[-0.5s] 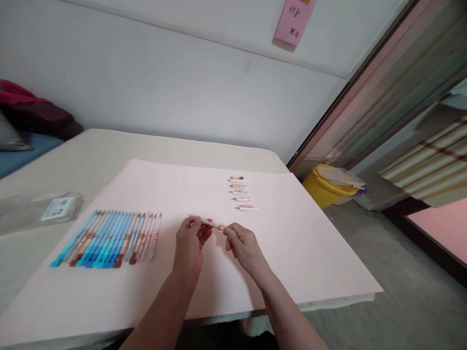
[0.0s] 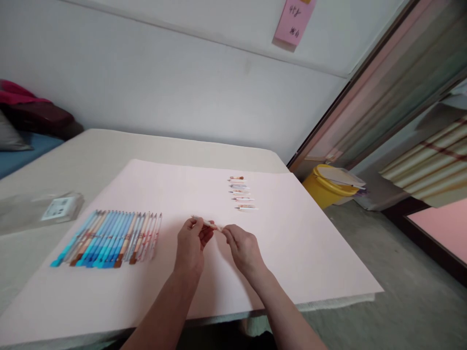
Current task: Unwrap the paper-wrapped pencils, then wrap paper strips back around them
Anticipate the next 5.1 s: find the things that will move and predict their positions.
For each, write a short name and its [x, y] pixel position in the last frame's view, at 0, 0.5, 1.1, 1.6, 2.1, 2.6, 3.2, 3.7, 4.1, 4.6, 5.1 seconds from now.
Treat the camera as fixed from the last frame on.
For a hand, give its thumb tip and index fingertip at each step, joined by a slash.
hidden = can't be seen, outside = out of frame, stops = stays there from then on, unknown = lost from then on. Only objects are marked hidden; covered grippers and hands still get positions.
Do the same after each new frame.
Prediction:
left hand: [204, 217]/[205, 221] [204, 216]/[204, 220] [205, 215]/[204, 219] [202, 216]/[200, 215] [200, 216]/[194, 213] [202, 216]/[195, 215] [205, 218]/[197, 212] [204, 218]/[196, 211] [193, 216]/[184, 213] [194, 217]/[187, 213] [195, 216]/[190, 213]
right hand: [226, 230]/[222, 236] [223, 234]/[222, 238] [222, 234]/[223, 240] [221, 235]/[223, 242] [221, 236]/[222, 243] [221, 236]/[222, 245] [222, 236]/[224, 246] [222, 231]/[220, 241] [228, 234]/[228, 235] [230, 231]/[226, 225] [229, 233]/[223, 228]

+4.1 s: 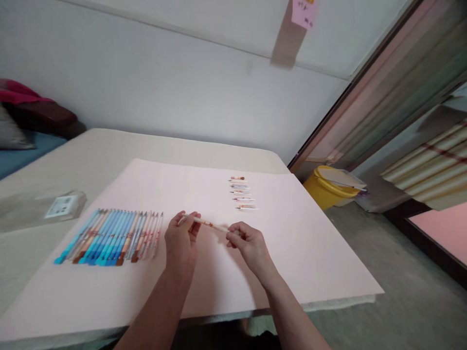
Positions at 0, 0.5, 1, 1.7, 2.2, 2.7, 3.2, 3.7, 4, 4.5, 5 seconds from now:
patterned pen barrel: [222, 229] [222, 228] [223, 231] hidden hidden [153, 243] [155, 242] [158, 244] stops
translucent pen front section: [200, 221] [202, 220] [204, 221] hidden hidden [158, 223] [159, 223] [162, 222] stops
right hand: [229, 234]/[229, 235] [231, 231]/[227, 224] [231, 232]/[224, 227] [196, 248]/[193, 244] unknown

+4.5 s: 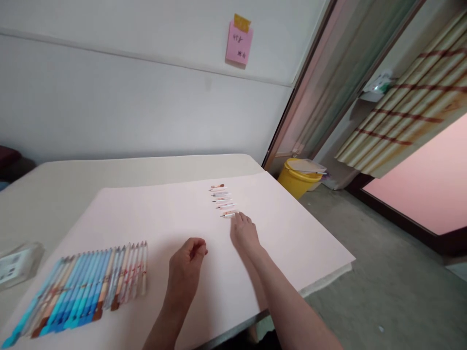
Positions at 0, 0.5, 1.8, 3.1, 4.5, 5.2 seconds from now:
translucent pen front section: hidden [227, 222] [199, 246] [185, 241] [190, 243] [181, 239]
thin pen refill: [229, 216] [229, 216] [232, 215] [203, 239] [204, 243] [196, 237]
patterned pen barrel: hidden [232, 212] [232, 212] [232, 212] [229, 213] [212, 231]
left hand: [206, 246]/[207, 245] [206, 245]/[205, 242] [197, 244]/[196, 244] [179, 238]/[177, 240] [185, 241]/[182, 244] [175, 238]/[173, 241]
right hand: [238, 223]/[235, 215] [235, 223]/[234, 223] [239, 222]/[239, 216] [216, 238]/[212, 244] [232, 223]/[232, 212] [215, 234]/[216, 237]

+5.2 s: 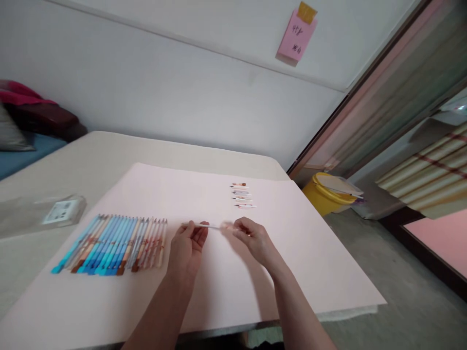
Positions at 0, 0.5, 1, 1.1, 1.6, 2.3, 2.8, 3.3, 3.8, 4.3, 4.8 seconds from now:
patterned pen barrel: [230, 226] [229, 231] [226, 236] [226, 234] [227, 235] [225, 236] [223, 237] [220, 236] stops
left hand: [196, 223]/[194, 225] [194, 224]/[193, 226] [203, 223]/[203, 226] [203, 222]/[203, 226] [204, 223]/[203, 226] [203, 224]/[202, 226] [206, 222]/[205, 221] [203, 223]/[199, 220] [201, 222]/[197, 217] [199, 222]/[192, 217] [201, 224]/[193, 220]
right hand: [236, 230]/[235, 232] [233, 233]/[230, 233] [227, 236]/[222, 237] [228, 236]/[223, 236] [226, 234]/[223, 234] [222, 238]/[223, 239] [224, 238]/[225, 246] [221, 238]/[222, 247] stops

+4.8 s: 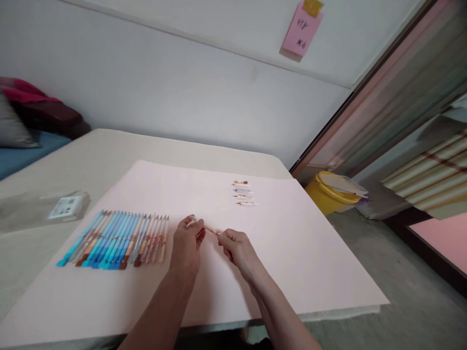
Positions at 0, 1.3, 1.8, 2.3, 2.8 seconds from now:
right hand: [219, 236]/[223, 246] [218, 234]/[222, 246] [218, 236]/[220, 246] [223, 228]/[215, 236] [224, 237]/[216, 228]

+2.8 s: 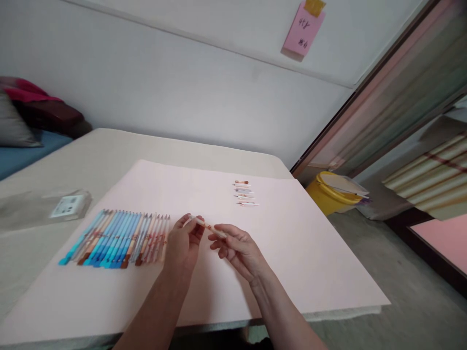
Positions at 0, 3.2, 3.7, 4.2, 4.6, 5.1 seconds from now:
translucent pen front section: [199, 222] [172, 225] stops
patterned pen barrel: [218, 233] [169, 248] stops
translucent pen front section: hidden [246, 202] [246, 202] [248, 210] [250, 217] [222, 234]
right hand: [225, 237]/[217, 228] [206, 226]/[204, 223] [241, 210]/[247, 203] [251, 212]/[252, 209] [258, 223]/[255, 225] [230, 235]/[229, 239]

